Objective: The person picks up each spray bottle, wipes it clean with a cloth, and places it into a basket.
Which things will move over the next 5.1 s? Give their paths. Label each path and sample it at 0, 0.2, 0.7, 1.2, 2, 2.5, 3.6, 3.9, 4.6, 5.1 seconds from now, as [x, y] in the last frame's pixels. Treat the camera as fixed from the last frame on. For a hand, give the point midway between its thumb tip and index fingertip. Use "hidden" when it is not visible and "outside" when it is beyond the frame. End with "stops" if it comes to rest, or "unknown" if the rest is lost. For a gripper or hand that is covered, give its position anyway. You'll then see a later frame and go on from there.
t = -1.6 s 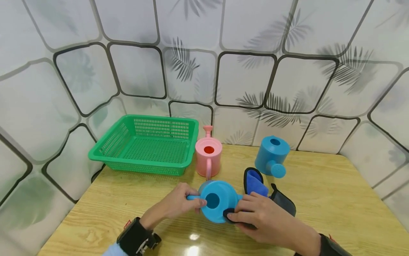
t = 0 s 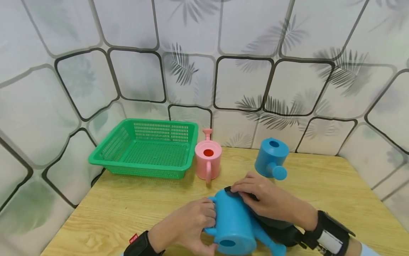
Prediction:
light blue watering can: [233, 223] [232, 221] [225, 207] [224, 203] [229, 215] [231, 218] [229, 212] [227, 208] [225, 203] [228, 211]
dark gray and blue cloth: [276, 228] [277, 229] [268, 196] [267, 196] [275, 231] [273, 226] [258, 188] [263, 192] [268, 198] [274, 227]
left hand: [211, 238] [210, 236] [207, 227] [204, 224] [208, 233] [209, 237] [210, 232] [208, 229] [206, 224] [207, 229]
right hand: [235, 193] [233, 199] [232, 220] [233, 225] [236, 201] [240, 192] [238, 211] [237, 221] [235, 230] [241, 199]

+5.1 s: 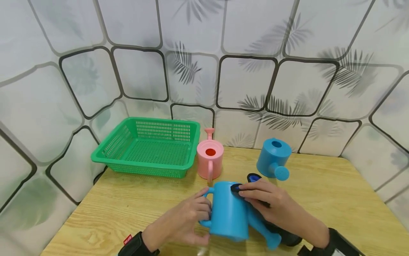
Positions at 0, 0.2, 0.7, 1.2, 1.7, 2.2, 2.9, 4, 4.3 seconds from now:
light blue watering can: [229, 211] [230, 212] [229, 211] [224, 200] [223, 196] [225, 201] [228, 207] [224, 204] [221, 201]
dark gray and blue cloth: [276, 228] [273, 225] [273, 225] [262, 189] [268, 195] [261, 188] [271, 221] [261, 188] [266, 193]
left hand: [208, 229] [208, 228] [208, 227] [204, 219] [204, 215] [204, 219] [207, 224] [204, 221] [201, 220]
right hand: [243, 199] [246, 192] [245, 193] [240, 215] [240, 230] [242, 217] [247, 190] [244, 212] [243, 227]

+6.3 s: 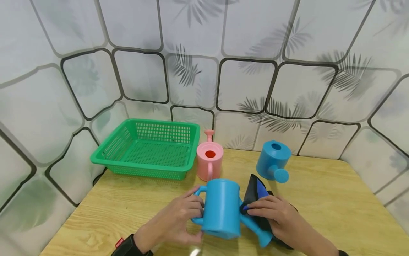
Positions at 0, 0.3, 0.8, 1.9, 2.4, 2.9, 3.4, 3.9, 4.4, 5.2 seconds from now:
light blue watering can: [222, 208] [220, 206] [217, 205] [222, 211] [221, 210] [204, 179] [132, 127] [119, 134] [125, 144] [130, 146]
dark gray and blue cloth: [261, 193] [263, 200] [264, 202] [261, 195] [265, 202] [266, 205] stops
left hand: [201, 226] [200, 224] [197, 223] [201, 228] [200, 227] [186, 198] [133, 153] [116, 152] [118, 157] [120, 156]
right hand: [255, 211] [261, 221] [266, 228] [253, 214] [257, 228] [260, 231] [259, 226] [257, 230] stops

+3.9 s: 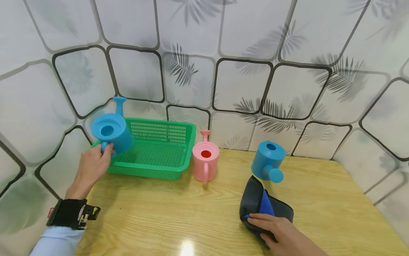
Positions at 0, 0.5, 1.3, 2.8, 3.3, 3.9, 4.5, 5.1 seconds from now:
light blue watering can: [113, 133] [120, 143] [124, 146] stops
pink watering can: [205, 161] [205, 161] [205, 161] [205, 161] [205, 161] [221, 195] stops
dark gray and blue cloth: [263, 208] [263, 208] [263, 208] [263, 208] [262, 207] [259, 209] [261, 223] [266, 234]
left hand: [110, 151] [112, 156] [114, 156] [145, 152] [211, 177] [212, 188] [204, 183] [208, 182]
right hand: [252, 229] [251, 229] [251, 229] [253, 225] [252, 224] [254, 209] [231, 183] [226, 198]

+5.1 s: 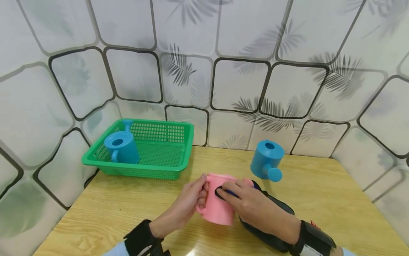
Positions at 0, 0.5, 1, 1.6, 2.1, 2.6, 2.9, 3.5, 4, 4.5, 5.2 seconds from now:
pink watering can: [219, 200] [219, 192] [219, 204] [219, 207] [218, 207] [217, 197] [216, 196] [217, 203] [215, 207] [214, 210] [215, 202]
dark gray and blue cloth: [265, 233] [267, 206] [273, 207] [259, 232] [256, 231] [266, 208] [266, 207] [269, 208] [272, 208] [274, 210] [267, 211]
left hand: [207, 182] [203, 179] [208, 185] [204, 189] [203, 188] [199, 183] [198, 183] [200, 188] [199, 192] [198, 194] [196, 189]
right hand: [225, 198] [220, 222] [224, 203] [229, 191] [226, 196] [217, 221] [215, 226] [219, 215] [224, 203] [224, 202] [215, 221]

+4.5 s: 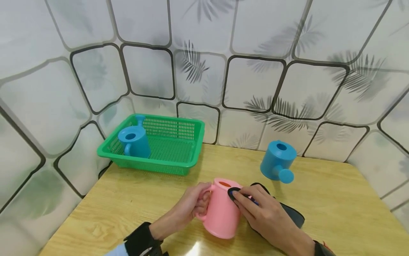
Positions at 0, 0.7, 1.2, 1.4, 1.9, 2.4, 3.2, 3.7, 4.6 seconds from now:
pink watering can: [223, 208] [224, 201] [219, 192] [219, 195] [220, 205] [221, 207] [219, 203] [216, 197] [219, 203]
dark gray and blue cloth: [285, 212] [278, 213] [274, 210] [275, 209] [283, 211] [288, 215] [281, 211] [275, 210] [280, 212]
left hand: [208, 191] [206, 187] [197, 181] [196, 182] [200, 188] [202, 189] [197, 187] [193, 184] [197, 188]
right hand: [234, 201] [224, 220] [223, 225] [225, 224] [233, 206] [236, 199] [230, 212] [224, 226] [227, 218]

